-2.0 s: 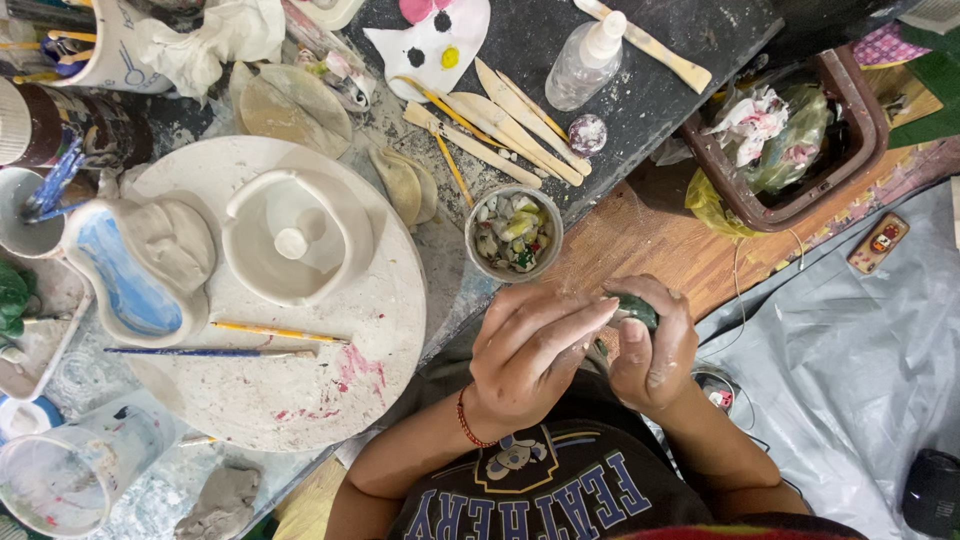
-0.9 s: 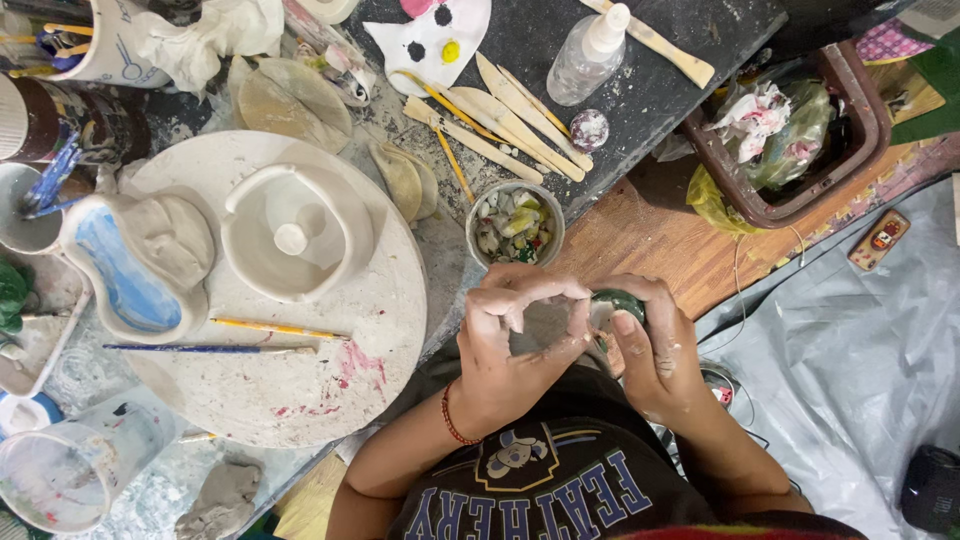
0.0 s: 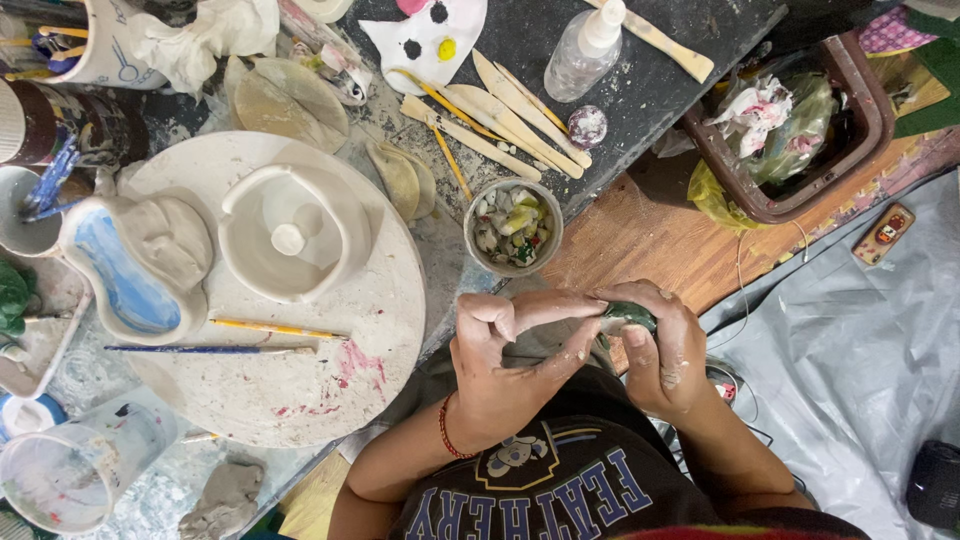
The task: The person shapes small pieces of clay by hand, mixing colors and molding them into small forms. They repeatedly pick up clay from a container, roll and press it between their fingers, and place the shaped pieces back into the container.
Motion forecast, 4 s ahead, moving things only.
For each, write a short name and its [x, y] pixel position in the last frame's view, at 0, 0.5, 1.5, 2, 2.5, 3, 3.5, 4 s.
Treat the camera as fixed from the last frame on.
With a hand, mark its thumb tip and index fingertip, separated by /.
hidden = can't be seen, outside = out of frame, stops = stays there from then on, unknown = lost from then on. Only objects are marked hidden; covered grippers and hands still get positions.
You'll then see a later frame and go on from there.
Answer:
small green and white clay piece: [626, 318] [618, 317] [634, 310] [637, 315] [807, 246] [766, 230] [675, 266] [643, 288]
left hand: [593, 329]/[523, 317] [586, 321]/[514, 325] [602, 328]/[543, 312] [581, 306]/[592, 297] [798, 196]/[797, 184] [755, 208]/[797, 201] [643, 267]/[653, 267] [631, 298]/[633, 256]
right hand: [631, 324]/[621, 294] [624, 319]/[609, 290] [657, 287]/[607, 286] [669, 297]/[605, 303] [828, 250]/[813, 240] [797, 230]/[769, 224] [682, 284]/[671, 277] [669, 307]/[701, 295]

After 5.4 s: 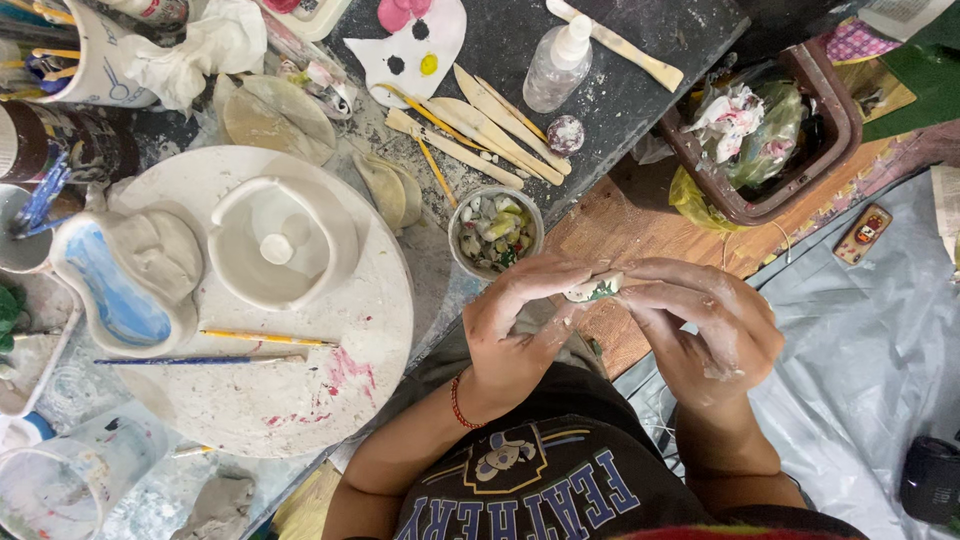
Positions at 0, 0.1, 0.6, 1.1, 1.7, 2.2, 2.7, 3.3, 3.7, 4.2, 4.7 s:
small green and white clay piece: [594, 288] [595, 287] [596, 285] [598, 282] [599, 274] [602, 274] [608, 278] [589, 260] [553, 254] [543, 272] [579, 278]
left hand: [586, 299]/[574, 273] [588, 302]/[575, 274] [599, 311]/[577, 276] [590, 307]/[581, 277] [579, 296]/[573, 270] [594, 303]/[572, 279] [598, 306]/[576, 274] [558, 281]/[571, 227] [541, 281]/[546, 228] [544, 286]/[538, 271] [568, 282]/[569, 268]
right hand: [613, 291]/[636, 289] [614, 291]/[637, 289] [610, 281]/[638, 283] [617, 278]/[642, 278] [613, 282]/[638, 287] [617, 272]/[641, 275] [615, 274]/[640, 275] [617, 260]/[606, 228] [572, 290]/[589, 273] [567, 278]/[569, 271] [608, 283]/[617, 280]

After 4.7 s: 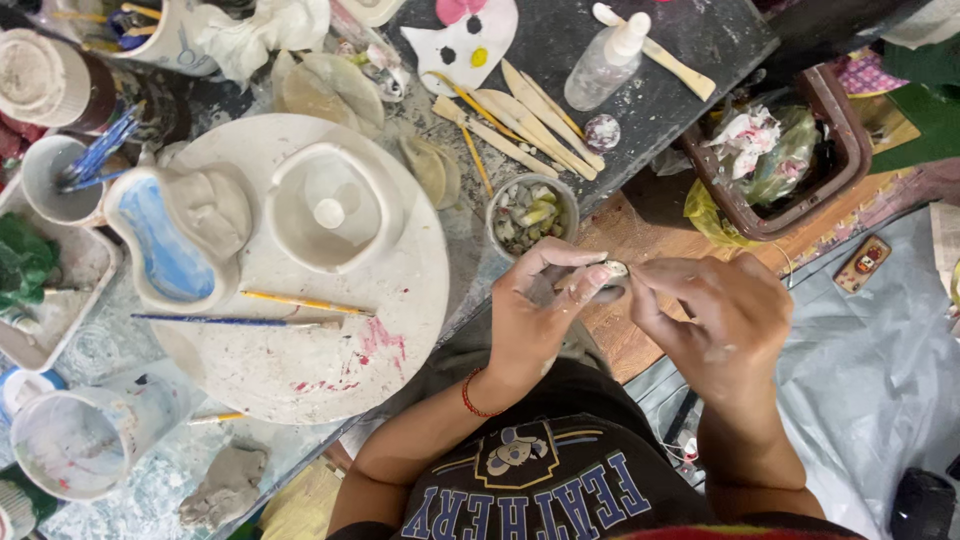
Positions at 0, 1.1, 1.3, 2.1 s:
small green and white clay piece: [607, 273] [647, 290] [595, 327] [256, 477]
left hand: [597, 276]/[597, 264] [630, 278]/[658, 270] [601, 292]/[639, 281] [225, 504]/[132, 496]
right hand: [635, 280]/[647, 275] [696, 267]/[706, 266] [626, 359]/[631, 297] [300, 479]/[195, 481]

